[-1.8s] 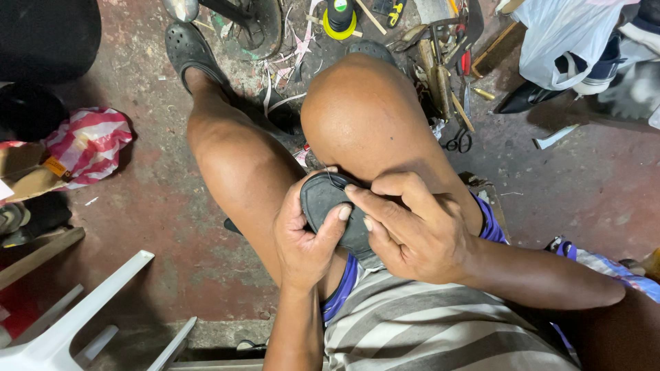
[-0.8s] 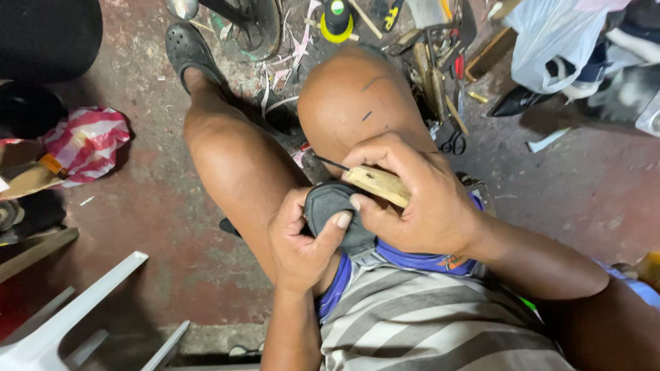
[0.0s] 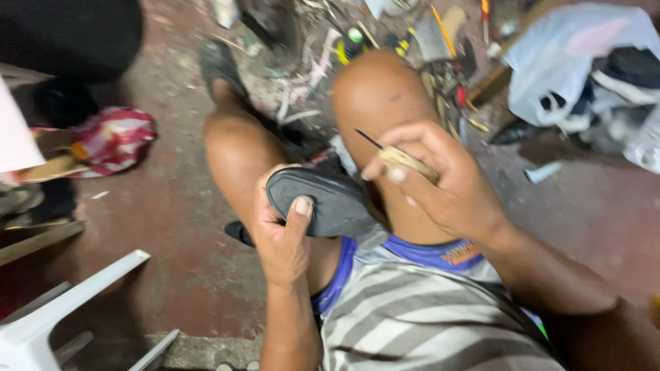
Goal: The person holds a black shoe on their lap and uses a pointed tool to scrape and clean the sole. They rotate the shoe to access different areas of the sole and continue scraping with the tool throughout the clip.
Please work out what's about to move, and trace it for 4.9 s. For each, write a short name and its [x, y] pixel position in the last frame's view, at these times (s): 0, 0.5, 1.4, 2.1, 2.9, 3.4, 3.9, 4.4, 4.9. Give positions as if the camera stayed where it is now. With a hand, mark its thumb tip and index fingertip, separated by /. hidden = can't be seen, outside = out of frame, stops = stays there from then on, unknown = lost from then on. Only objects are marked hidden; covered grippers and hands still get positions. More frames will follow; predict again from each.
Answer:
black flat shoe: [328, 206] [293, 192] [321, 241] [257, 144] [215, 146] [215, 144] [220, 144] [226, 144] [225, 145]
pointed tool with wooden handle: [400, 161] [419, 169] [359, 116] [326, 238] [279, 220] [266, 218] [263, 215] stops
left hand: [305, 198]/[294, 171] [197, 202]/[195, 181] [274, 232]/[314, 217] [206, 153]/[251, 128] [167, 187]/[183, 132] [174, 186]/[195, 133] [182, 183]/[206, 134] [185, 184]/[218, 135] [186, 185]/[221, 136]
right hand: [389, 172]/[384, 141] [404, 199]/[401, 149] [340, 158]/[324, 106] [318, 237]/[302, 213] [289, 235]/[270, 217] stops

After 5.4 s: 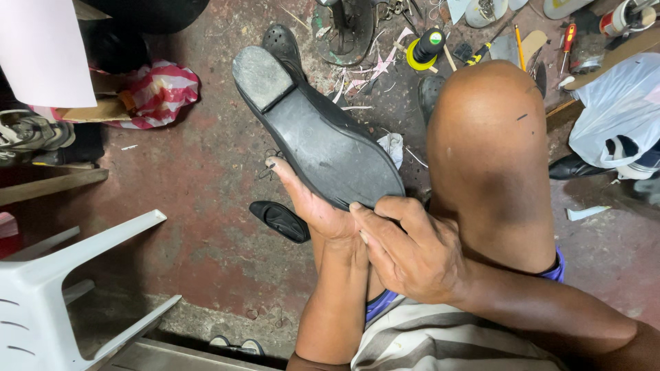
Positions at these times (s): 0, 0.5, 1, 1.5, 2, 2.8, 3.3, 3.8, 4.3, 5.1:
black flat shoe: [315, 134] [316, 135] [311, 137] [312, 137] [317, 144] [310, 164] [308, 167] [314, 166] [305, 168] [305, 171]
pointed tool with wooden handle: [349, 205] [349, 202] [349, 204] [349, 203] [386, 221] [343, 219] [342, 222] [344, 211] [384, 242] [340, 222]
left hand: [269, 166]/[308, 124] [269, 170]/[313, 123] [267, 175]/[307, 126] [270, 177]/[310, 131] [277, 170]/[317, 134] [272, 200]/[309, 161] [271, 206]/[306, 164] [284, 202]/[318, 162] [268, 200]/[303, 159] [270, 208]/[307, 166]
right hand: [368, 231]/[358, 207] [370, 230]/[360, 203] [369, 230]/[361, 206] [369, 229]/[360, 203] [378, 221]/[360, 195] [369, 246]/[355, 220] [371, 248]/[356, 220] [365, 237]/[353, 211] [376, 240]/[359, 213] [372, 250]/[350, 222]

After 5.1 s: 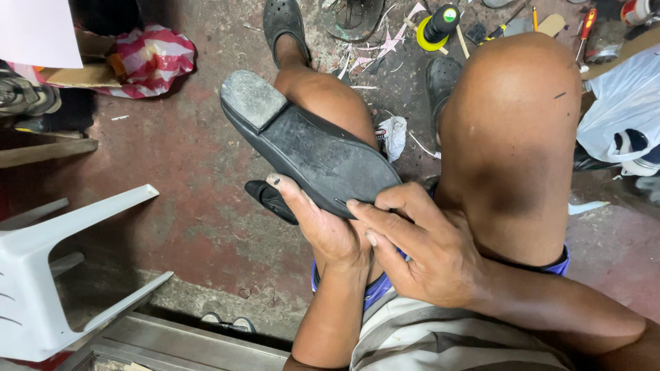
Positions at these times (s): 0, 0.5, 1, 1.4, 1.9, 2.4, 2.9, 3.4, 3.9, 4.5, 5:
pointed tool with wooden handle: [346, 203] [347, 202] [345, 197] [347, 192] [350, 195] [346, 189] [342, 187] [379, 209] [376, 226] [338, 192] [337, 184]
left hand: [271, 185]/[312, 142] [276, 186]/[313, 145] [281, 190]/[320, 149] [280, 182]/[322, 145] [315, 197]/[308, 164] [317, 197]/[315, 161] [325, 202]/[313, 165] [307, 198]/[345, 167] [274, 193]/[319, 148] [284, 196]/[326, 155] [294, 195]/[334, 161]
right hand: [378, 233]/[358, 203] [377, 234]/[358, 204] [370, 230]/[357, 198] [374, 228]/[357, 194] [375, 228]/[363, 198] [370, 224]/[358, 191] [368, 221]/[352, 189] [373, 206]/[355, 174] [370, 227]/[349, 195] [365, 228]/[349, 195] [363, 226]/[349, 189]

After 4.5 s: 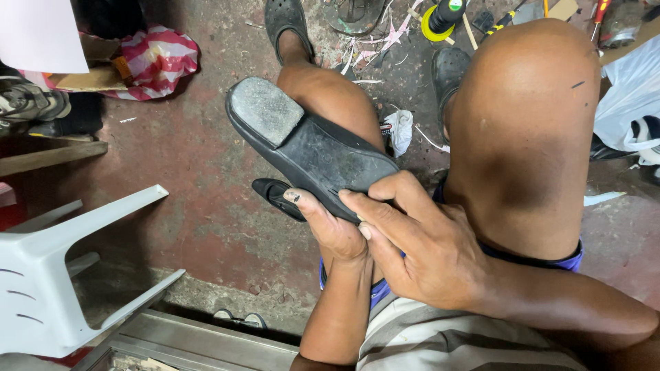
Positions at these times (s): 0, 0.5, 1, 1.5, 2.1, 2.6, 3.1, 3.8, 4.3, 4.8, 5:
black flat shoe: [311, 151] [313, 152] [312, 163] [307, 148] [330, 150] [321, 193] [323, 167] [341, 183] [364, 134] [417, 138] [389, 149]
pointed tool with wooden handle: [339, 193] [338, 185] [405, 206] [384, 219] [395, 206] [452, 196] [486, 205] outside outside [442, 201] [473, 213]
small gray sharpening stone: hidden hidden hidden hidden hidden hidden hidden hidden [355, 163] [407, 184] [436, 205]
left hand: [288, 197]/[329, 154] [298, 196]/[338, 160] [269, 194]/[308, 146] [270, 191]/[307, 147] [302, 195]/[348, 160] [255, 226]/[286, 125] [268, 182]/[312, 134] [313, 177]/[336, 161] [321, 129]/[340, 125] [367, 147]/[403, 142] [362, 144]/[385, 147]
right hand: [368, 229]/[350, 196] [366, 227]/[350, 190] [387, 209]/[380, 165] [368, 223]/[361, 193] [372, 218]/[374, 182] [466, 184]/[429, 156] [506, 198]/[475, 146] outside outside [418, 205]/[421, 181] [437, 219]/[435, 193]

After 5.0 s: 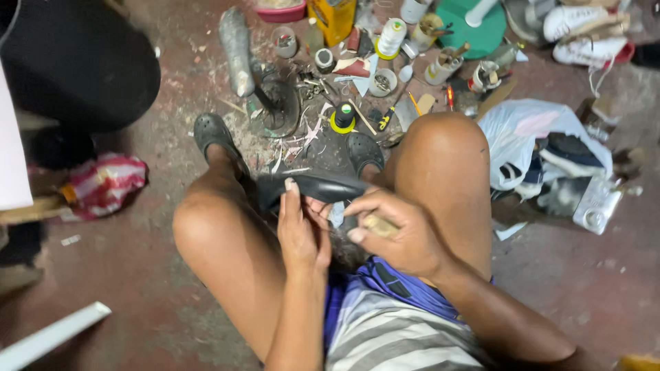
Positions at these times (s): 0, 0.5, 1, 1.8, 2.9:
black flat shoe: [315, 189] [295, 180] [306, 158] [311, 155] [296, 196]
pointed tool with wooden handle: [377, 224] [378, 206] [384, 222] [368, 209] [438, 140]
small gray sharpening stone: [350, 223] [336, 197] [353, 216] [352, 210] hidden
left hand: [292, 188]/[311, 188] [341, 210]/[324, 187] [359, 226]/[344, 207] [355, 217]/[348, 200] [290, 206]/[288, 193]
right hand: [353, 234]/[347, 213] [354, 215]/[354, 196] [381, 220]/[371, 209] [383, 224]/[372, 207] [436, 138]/[436, 129]

